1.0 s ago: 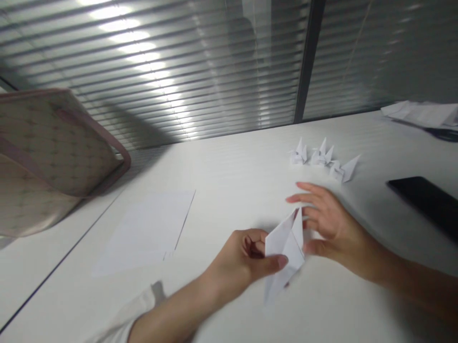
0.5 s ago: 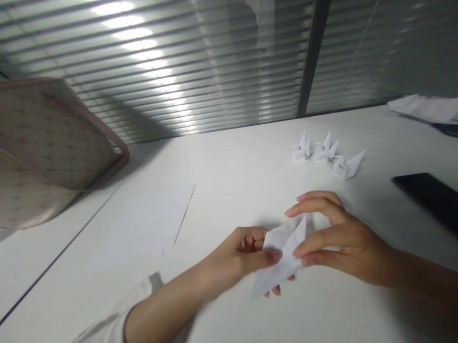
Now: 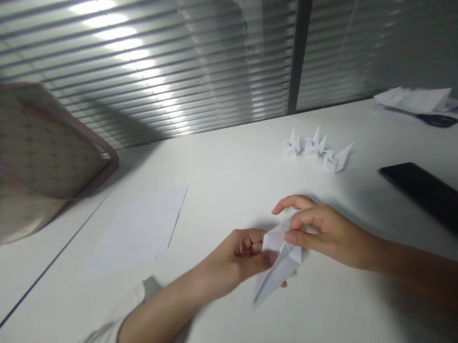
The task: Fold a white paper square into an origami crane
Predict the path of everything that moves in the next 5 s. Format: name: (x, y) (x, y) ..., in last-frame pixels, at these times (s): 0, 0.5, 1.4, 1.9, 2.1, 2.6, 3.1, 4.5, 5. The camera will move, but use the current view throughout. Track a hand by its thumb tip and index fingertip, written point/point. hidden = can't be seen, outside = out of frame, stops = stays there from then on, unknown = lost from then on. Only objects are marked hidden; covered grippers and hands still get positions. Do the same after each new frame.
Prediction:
partly folded white origami paper: (281, 257) (285, 243) (272, 230) (272, 227) (274, 228) (282, 236) (282, 234) (277, 232) (261, 218)
left hand: (286, 257)/(287, 266) (287, 260)/(283, 234) (268, 291)/(284, 238) (273, 299)/(284, 240) (272, 301)/(287, 244) (267, 300)/(289, 255) (276, 290)/(293, 252) (252, 311)/(269, 268) unknown
right hand: (282, 240)/(290, 251) (288, 237)/(296, 244) (304, 244)/(276, 218) (298, 226)/(276, 205) (297, 202)/(284, 195) (292, 204)/(296, 208) (293, 202)/(299, 207) (294, 243)/(270, 214) (284, 249)/(260, 230)

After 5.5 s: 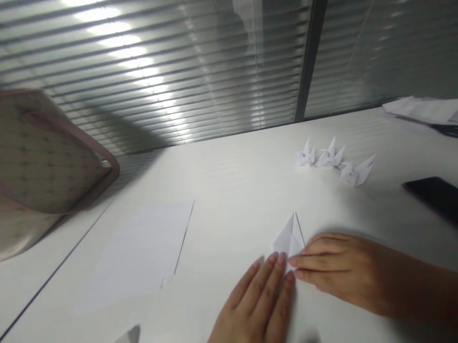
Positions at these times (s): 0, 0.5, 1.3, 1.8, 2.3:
partly folded white origami paper: (289, 247) (297, 259) stops
left hand: (282, 316)/(298, 283) (293, 327)/(297, 284) (292, 313)/(303, 286) (291, 308)/(301, 285) (292, 309)/(305, 276)
right hand: (320, 284)/(297, 286) (318, 272)/(313, 277) (306, 254)/(314, 259) (309, 253)/(312, 259) (306, 250)/(312, 258)

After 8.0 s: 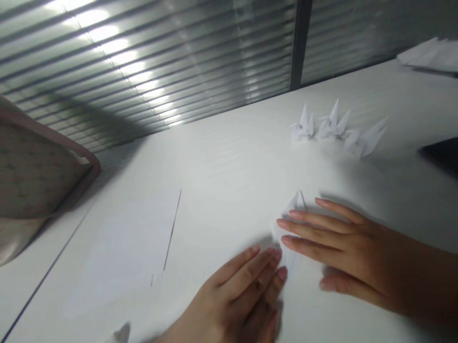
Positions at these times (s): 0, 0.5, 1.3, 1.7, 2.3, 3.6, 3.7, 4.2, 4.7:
partly folded white origami paper: (290, 233) (273, 241) (281, 250) stops
left hand: (280, 308)/(292, 280) (280, 292)/(284, 268) (272, 276)/(285, 268) (274, 285)/(285, 272) (275, 269)/(285, 278) (277, 253)/(276, 267) (277, 253)/(275, 267) (274, 252)/(272, 269) (272, 253)/(275, 260)
right hand: (315, 267)/(282, 244) (314, 267)/(283, 266) (304, 259)/(295, 265) (313, 263)/(298, 269) (302, 241)/(299, 255) (302, 245)/(307, 252) (302, 245)/(307, 253) (300, 241)/(305, 250) (300, 238)/(304, 250)

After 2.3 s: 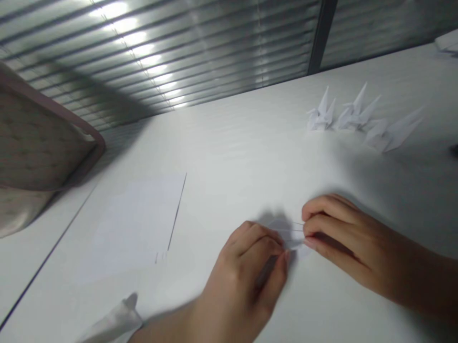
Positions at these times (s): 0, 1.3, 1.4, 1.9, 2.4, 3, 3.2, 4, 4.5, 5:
partly folded white origami paper: (292, 239) (290, 241) (290, 242) (292, 241) (291, 240) (284, 236) (282, 236) (288, 239) (288, 239) (282, 239)
left hand: (281, 258)/(291, 267) (283, 243)/(282, 256) (282, 243)/(280, 256) (280, 241)/(278, 258) (278, 242)/(281, 249) (302, 320)/(292, 257) (302, 322)/(292, 256) (303, 320)/(294, 249) (302, 322)/(300, 252) (296, 308)/(307, 249)
right hand: (311, 233)/(306, 246) (309, 237)/(315, 245) (309, 237)/(315, 245) (308, 233)/(313, 242) (308, 230)/(312, 242) (307, 229)/(308, 238) (307, 228)/(308, 237) (314, 231)/(321, 238) (317, 229)/(322, 236) (315, 226)/(319, 234)

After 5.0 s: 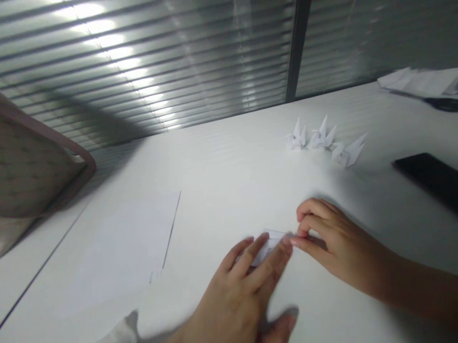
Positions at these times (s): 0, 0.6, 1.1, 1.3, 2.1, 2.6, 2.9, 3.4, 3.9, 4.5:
left hand: (285, 313)/(291, 255) (282, 306)/(295, 252) (299, 308)/(302, 251) (299, 308)/(301, 251) (298, 304)/(300, 249) (299, 300)/(301, 247) (296, 302)/(298, 250) (294, 299)/(294, 251) (274, 297)/(277, 258) (267, 305)/(267, 266)
right hand: (298, 234)/(301, 241) (304, 232)/(305, 243) (306, 231)/(307, 242) (308, 229)/(311, 241) (304, 229)/(311, 238) (303, 227)/(310, 227) (301, 229)/(308, 232) (300, 232)/(307, 232) (294, 237)/(301, 239) (295, 236)/(300, 236)

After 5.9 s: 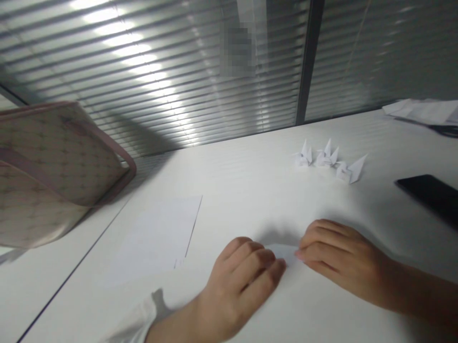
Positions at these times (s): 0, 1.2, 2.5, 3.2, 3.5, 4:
partly folded white origami paper: (285, 256) (283, 243) (283, 242) (284, 243) (278, 240) (277, 239)
left hand: (275, 272)/(287, 264) (275, 255)/(280, 258) (275, 248)/(273, 260) (275, 249)/(282, 249) (284, 278)/(290, 260) (292, 310)/(287, 256)
right hand: (302, 255)/(304, 268) (302, 246)/(299, 254) (297, 239)/(302, 248) (297, 238)/(296, 244) stops

